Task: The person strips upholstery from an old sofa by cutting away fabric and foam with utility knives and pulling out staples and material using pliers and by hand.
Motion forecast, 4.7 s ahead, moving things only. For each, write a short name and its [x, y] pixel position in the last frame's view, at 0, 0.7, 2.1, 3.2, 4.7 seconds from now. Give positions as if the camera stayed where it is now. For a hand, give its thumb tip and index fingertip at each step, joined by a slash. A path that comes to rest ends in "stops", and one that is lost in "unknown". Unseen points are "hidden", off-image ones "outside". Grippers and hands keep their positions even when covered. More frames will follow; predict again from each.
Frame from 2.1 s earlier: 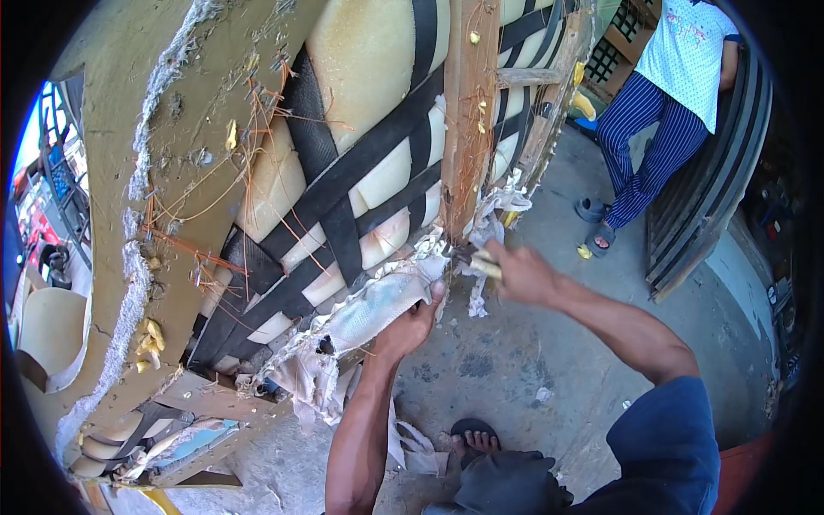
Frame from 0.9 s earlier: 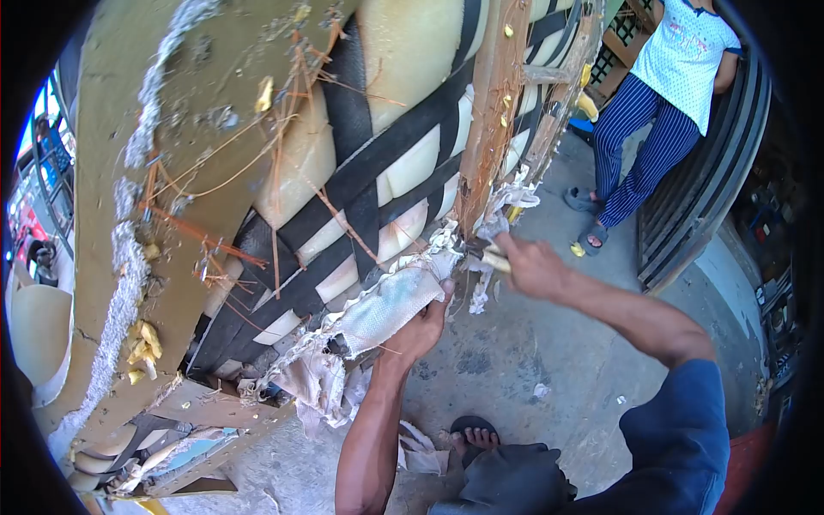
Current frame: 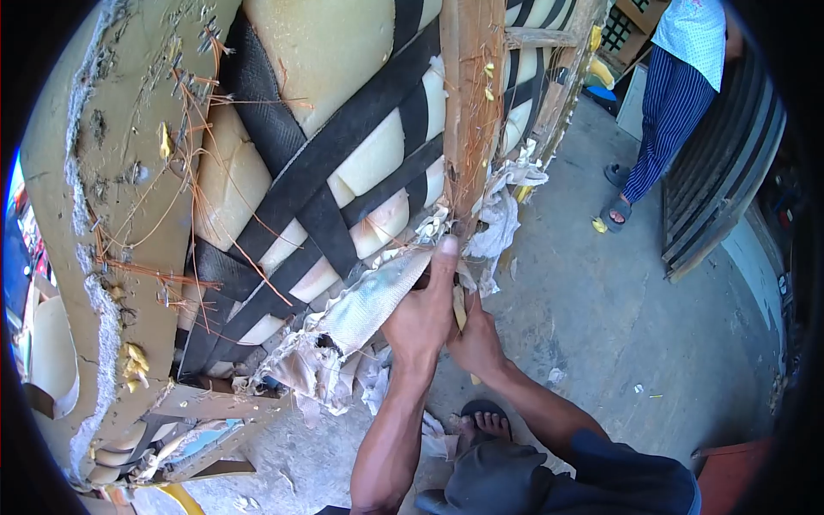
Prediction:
pliers with cream handles: [460, 312] [443, 301] [447, 328] [448, 352] [428, 363]
blue-stained white fabric piece: [373, 299] [368, 305] [361, 311] [363, 304] [352, 316]
left hand: [443, 242]/[432, 256] [424, 260]/[427, 282] [394, 289]/[391, 285] [372, 316]/[380, 320] [357, 331]/[376, 360]
right hand: [447, 314]/[461, 287] [424, 295]/[439, 276] [427, 339]/[419, 308] [432, 368]/[424, 353] [405, 370]/[402, 343]

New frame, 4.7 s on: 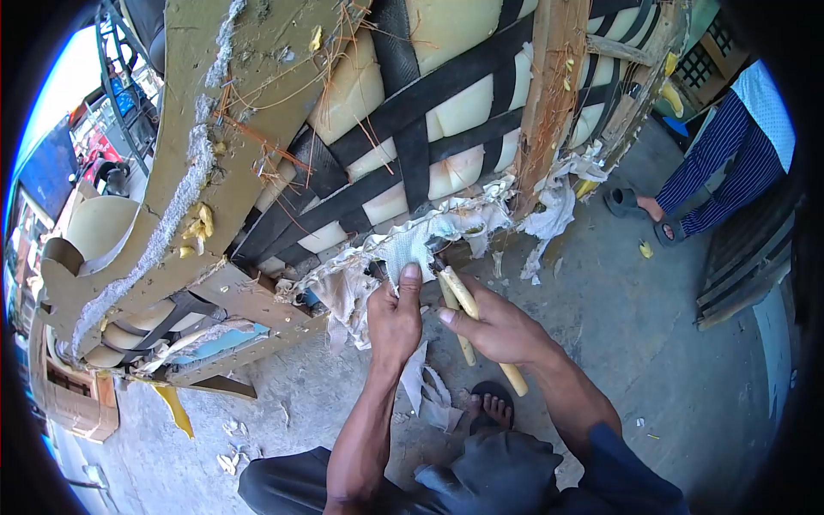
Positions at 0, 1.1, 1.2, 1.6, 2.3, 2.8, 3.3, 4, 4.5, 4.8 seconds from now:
pliers with cream handles: [465, 309] [483, 360] [488, 372] [484, 330] [465, 301] [502, 317] [489, 292] [489, 359] [521, 316] [488, 291]
blue-stained white fabric piece: [408, 248] [436, 328] [437, 336] hidden hidden hidden hidden hidden hidden hidden
frayed white fabric strip: [393, 234] [393, 234] [393, 234] [404, 238] [412, 234] [421, 236] [415, 233] [408, 234] [411, 233] [410, 222]
left hand: [410, 261]/[418, 297] [444, 329]/[437, 354] [439, 338]/[428, 354] [415, 234]/[441, 254] [411, 234]/[427, 259] [449, 233]/[460, 250] [438, 218]/[454, 245] [425, 217]/[431, 266] [470, 246]/[464, 256] [440, 238]/[441, 221]
right hand: [444, 309]/[446, 286] [471, 364]/[475, 355] [478, 375]/[479, 363] [468, 339]/[460, 318] [448, 289]/[436, 283] [488, 319]/[475, 312] [473, 293]/[463, 283] [477, 359]/[482, 353] [504, 321]/[497, 299] [472, 282]/[457, 281]

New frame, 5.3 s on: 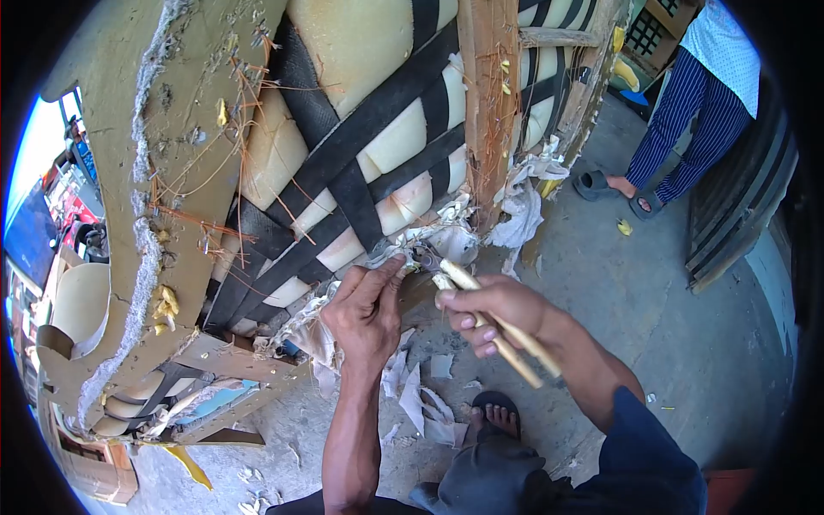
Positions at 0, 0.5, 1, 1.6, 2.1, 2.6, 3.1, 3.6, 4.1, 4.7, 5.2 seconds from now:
pliers with cream handles: [474, 304] [454, 321] [500, 373] [541, 383] hidden hidden hidden hidden [534, 376] stops
utility knife: hidden hidden hidden hidden hidden outside [405, 51] hidden [388, 307] [357, 302] [367, 305]
frayed white fabric strip: [389, 251] [361, 259] [322, 293] [320, 301] hidden hidden hidden [297, 307] [309, 324] [302, 340] [307, 338]
left hand: [397, 270]/[396, 253] [392, 280]/[394, 258] [354, 332]/[336, 318] [342, 315]/[335, 310] [362, 314]/[365, 311] [330, 339]/[338, 337] [327, 328]/[337, 322] [348, 308]/[349, 306] [342, 305]/[338, 299] [338, 310]/[331, 305] [338, 312]/[329, 307]
right hand: [443, 298]/[440, 306] [440, 327]/[446, 314] [490, 376]/[495, 359] [519, 346]/[535, 326] [153, 43]/[148, 42] outside [405, 42]/[419, 49] unknown

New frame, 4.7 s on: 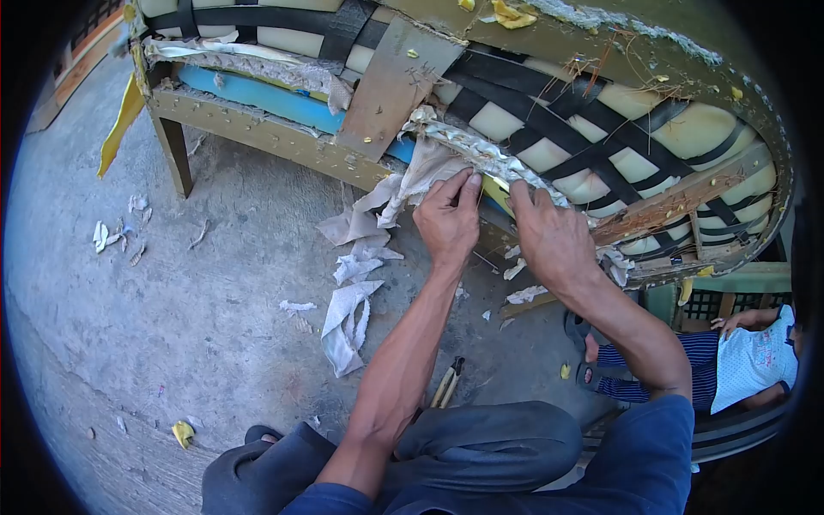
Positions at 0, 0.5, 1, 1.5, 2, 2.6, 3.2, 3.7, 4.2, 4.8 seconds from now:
utility knife: [507, 188] [515, 197] [540, 268] [584, 258] [533, 209] [555, 216] [556, 224] [564, 234] [544, 206] [593, 335]
frayed white fabric strip: [487, 154] [494, 159] [525, 176] [538, 184] [518, 174] [518, 174] [518, 174] [518, 174] [518, 174] [508, 172]
left hand: [475, 176]/[467, 168] [473, 177]/[467, 167] [464, 195]/[461, 189] [549, 222]/[534, 226] [445, 251]/[449, 271] [446, 241]/[454, 259] [346, 216]/[369, 235] [367, 217]/[389, 235] [349, 210]/[372, 230] [532, 183]/[513, 199]
right hand: [526, 208]/[528, 199] [530, 219]/[538, 207] [545, 278]/[522, 277] [582, 270]/[573, 264] [537, 224]/[550, 222] [573, 237]/[575, 228] [571, 243]/[574, 235] [580, 254]/[584, 246] [562, 227]/[564, 219] [592, 346]/[585, 352]

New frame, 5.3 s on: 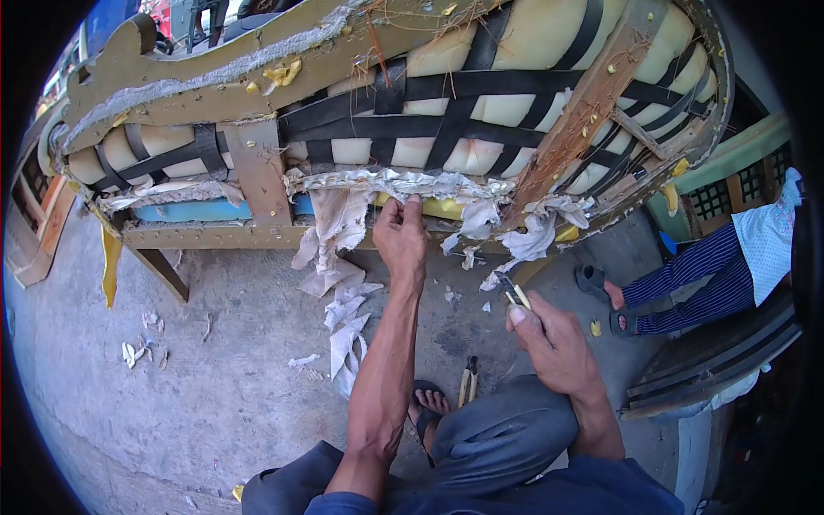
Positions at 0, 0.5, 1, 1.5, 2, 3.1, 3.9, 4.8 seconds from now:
pliers with cream handles: [469, 382] [469, 382] [469, 382] [469, 382] [469, 382] [469, 382] [469, 382] [511, 293]
utility knife: [518, 295] [509, 300] [470, 215] [453, 199] [522, 224] [529, 272] [502, 330] [542, 323]
frayed white fabric strip: [402, 184] [400, 183] [399, 181] [396, 179] [397, 181] [428, 188] [447, 188] [436, 185]
left hand: [417, 193]/[419, 212] [422, 187]/[429, 200] [412, 195]/[426, 202] [412, 195]/[421, 208] [408, 205]/[410, 213] [475, 221]/[470, 221] [484, 214]/[468, 225] [479, 211]/[461, 218]
right hand: [517, 310]/[516, 317] [506, 313]/[501, 329] [474, 231]/[486, 223] [466, 210]/[475, 200] [532, 239]/[538, 231] [523, 279]/[519, 282] [496, 333]/[504, 331] [495, 289]/[489, 265]

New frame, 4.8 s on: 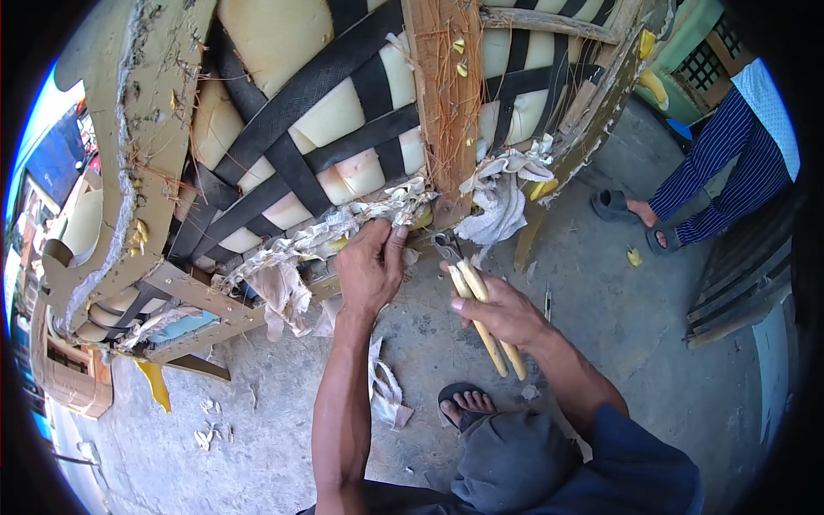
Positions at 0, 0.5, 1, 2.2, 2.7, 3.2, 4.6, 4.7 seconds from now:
pliers with cream handles: [478, 299] [452, 274] [445, 239] [455, 280] [444, 267] [459, 262] [430, 269] [429, 283]
frayed white fabric strip: [335, 225] [323, 231] [318, 233] [327, 229] [326, 232] [365, 218] [328, 230] [328, 231]
left hand: [400, 225]/[385, 240] [398, 227]/[386, 243] [396, 225]/[384, 239] [409, 234]/[398, 242] [408, 232]/[398, 244] [318, 149]/[309, 151] [390, 274]/[398, 248] [387, 281]/[396, 255]
right hand: [455, 301]/[448, 271] [433, 241]/[430, 256] [451, 242]/[458, 218] [440, 275]/[443, 257] [424, 255]/[436, 247] [421, 273]/[423, 286] [414, 273]/[422, 260] [414, 292]/[421, 281]

